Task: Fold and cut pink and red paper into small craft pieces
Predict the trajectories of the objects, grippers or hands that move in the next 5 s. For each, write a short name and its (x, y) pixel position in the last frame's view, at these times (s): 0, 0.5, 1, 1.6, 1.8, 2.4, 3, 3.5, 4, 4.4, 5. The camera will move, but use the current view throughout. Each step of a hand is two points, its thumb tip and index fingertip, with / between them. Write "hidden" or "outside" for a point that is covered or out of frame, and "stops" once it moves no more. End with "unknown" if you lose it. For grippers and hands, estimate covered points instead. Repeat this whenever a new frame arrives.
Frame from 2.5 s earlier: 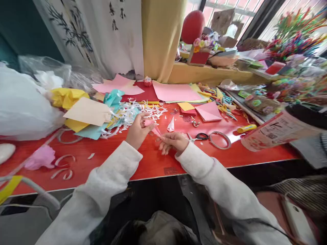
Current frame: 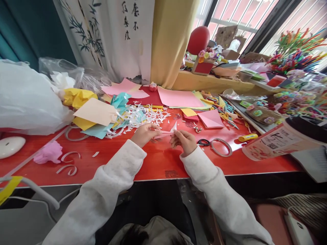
pink folded paper piece: (164, 135) (167, 136) (167, 142) (170, 142) (172, 141) (172, 137) (174, 138) (171, 136) (170, 136) stops
left hand: (163, 131)/(160, 131) (167, 134)/(165, 133) (174, 147)/(169, 143) (174, 145)/(169, 146) (174, 145)/(173, 144) (165, 139)/(169, 139) (173, 140)/(173, 140) (173, 139)/(170, 140) (173, 140)/(170, 140) (172, 140)/(167, 141) (172, 139)/(166, 141)
right hand: (173, 129)/(172, 137) (170, 132)/(172, 136) (168, 134)/(166, 136) (170, 132)/(169, 136) (174, 129)/(171, 133) (177, 127)/(176, 133) (177, 129)/(170, 130) (172, 135)/(169, 136) (172, 137)/(167, 138) (172, 137)/(170, 140) (170, 139)/(170, 140)

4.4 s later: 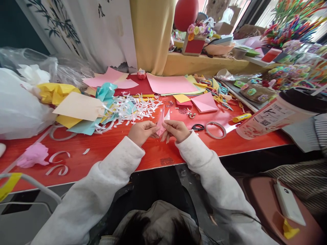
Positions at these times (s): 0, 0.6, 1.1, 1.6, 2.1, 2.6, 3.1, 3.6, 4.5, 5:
pink folded paper piece: (160, 124) (159, 124) (160, 129) (161, 135) (163, 134) (162, 135) (160, 135) (159, 136) (155, 133) (157, 130)
left hand: (164, 128)/(159, 130) (163, 127)/(158, 130) (161, 130)/(156, 129) (160, 126)/(155, 130) (155, 123)/(154, 120) (153, 119)/(153, 122) (151, 121)/(150, 126) (154, 124)/(151, 127) (157, 125)/(151, 129) (161, 134)/(157, 134)
right hand: (162, 124)/(162, 128) (161, 126)/(162, 129) (159, 128)/(159, 129) (157, 135)/(157, 139) (162, 136)/(160, 140) (162, 137)/(159, 141) (158, 138)/(157, 141) (158, 138)/(157, 141) (156, 133)/(159, 136) (156, 129)/(161, 133)

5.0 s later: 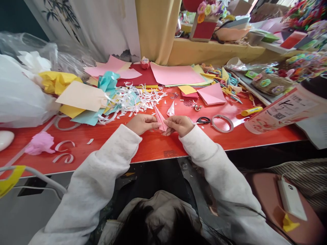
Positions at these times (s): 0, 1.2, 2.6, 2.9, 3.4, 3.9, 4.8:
pink folded paper piece: (161, 121) (161, 123) (160, 129) (160, 130) (252, 149) (240, 130) (173, 113)
thin white tape roll: (222, 123) (222, 123) (222, 123) (222, 123) (222, 123) (227, 124) (162, 123)
left hand: (165, 125)/(160, 126) (162, 121)/(159, 120) (158, 113)/(156, 117) (159, 111)/(157, 116) (210, 127)/(213, 121) (228, 120)/(229, 118) (155, 110)/(151, 108)
right hand: (159, 120)/(164, 125) (161, 123)/(163, 126) (159, 134)/(160, 137) (158, 136)/(161, 136) (245, 155)/(244, 155) (234, 136)/(230, 134) (171, 121)/(169, 121)

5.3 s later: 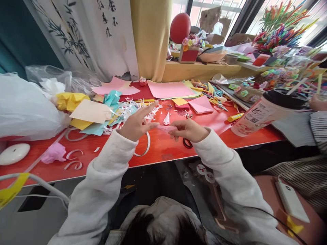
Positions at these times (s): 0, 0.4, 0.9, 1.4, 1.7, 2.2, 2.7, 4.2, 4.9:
pink folded paper piece: (167, 129) (167, 123) (171, 124) (168, 146) (162, 143) (160, 147) (167, 135) (163, 134) (164, 134)
thin white tape roll: (143, 144) (150, 152) (162, 147) (155, 138) (155, 143) (156, 135) (147, 144) (156, 165) (153, 166)
left hand: (159, 125)/(161, 109) (167, 130)/(162, 132) (158, 135)/(157, 120) (159, 135)/(147, 110) (156, 131)/(139, 109) (157, 128)/(154, 127) (150, 129)/(148, 128) (163, 129)/(162, 139) (165, 131)/(153, 139)
right hand: (168, 134)/(169, 134) (172, 125)/(171, 126) (169, 122)/(171, 129) (168, 143)/(164, 144) (162, 142)/(159, 143) (159, 147)/(160, 150) (165, 134)/(168, 140) (164, 137)/(161, 139) (165, 135)/(162, 142)

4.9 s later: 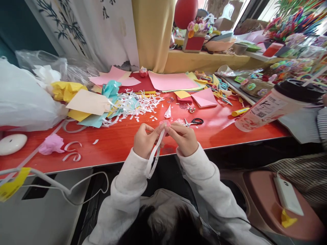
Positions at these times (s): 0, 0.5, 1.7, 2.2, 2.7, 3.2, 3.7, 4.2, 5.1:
pink folded paper piece: (166, 127) (165, 127) (170, 129) (168, 127) (174, 127) (174, 127) (173, 128) (180, 140) (169, 156)
thin white tape roll: (153, 160) (158, 159) (156, 159) (153, 159) (159, 160) (163, 163) (157, 159) (160, 131) (163, 132)
left hand: (166, 124)/(154, 132) (164, 122)/(161, 128) (171, 135)/(169, 133) (171, 133)/(168, 140) (171, 136)/(167, 140) (173, 141)/(167, 142) (172, 142)/(171, 143) (166, 131)/(170, 130) (166, 139)/(167, 140)
right hand: (166, 128)/(163, 136) (166, 126)/(167, 135) (173, 121)/(171, 124) (169, 126)/(168, 126) (174, 123)/(176, 132) (173, 124)/(179, 135) (171, 124)/(173, 131) (181, 124)/(167, 121) (163, 149)/(173, 122)

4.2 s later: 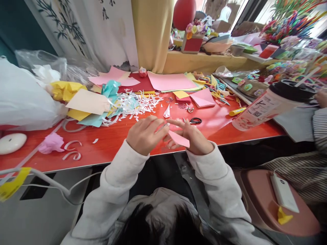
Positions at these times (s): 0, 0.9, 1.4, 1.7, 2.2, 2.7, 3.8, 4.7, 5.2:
pink folded paper piece: (179, 139) (168, 154) (165, 154) (163, 151) (164, 150) (164, 147) (167, 154) (165, 155) (165, 157)
thin white tape roll: (159, 129) (162, 131) (157, 128) (155, 126) (153, 125) (151, 124) (153, 127) stops
black-handled scissors: (194, 121) (194, 121) (194, 121) (194, 121) (193, 130) (187, 137) (168, 147) (165, 149) (164, 149)
left hand: (165, 130)/(169, 129) (165, 138)/(166, 139) (164, 138)/(163, 134) (162, 137)/(160, 130) (163, 139)/(160, 128) (160, 138)/(157, 127) (164, 143)/(163, 131) (162, 142)/(162, 129) (164, 144)/(163, 130)
right hand: (180, 122)/(166, 120) (162, 147)/(171, 121) (159, 148)/(169, 123) (177, 131)/(187, 114) (196, 133)/(193, 126) (192, 146)/(184, 133) (171, 161)/(165, 160) (167, 160)/(161, 151) (169, 159)/(160, 152)

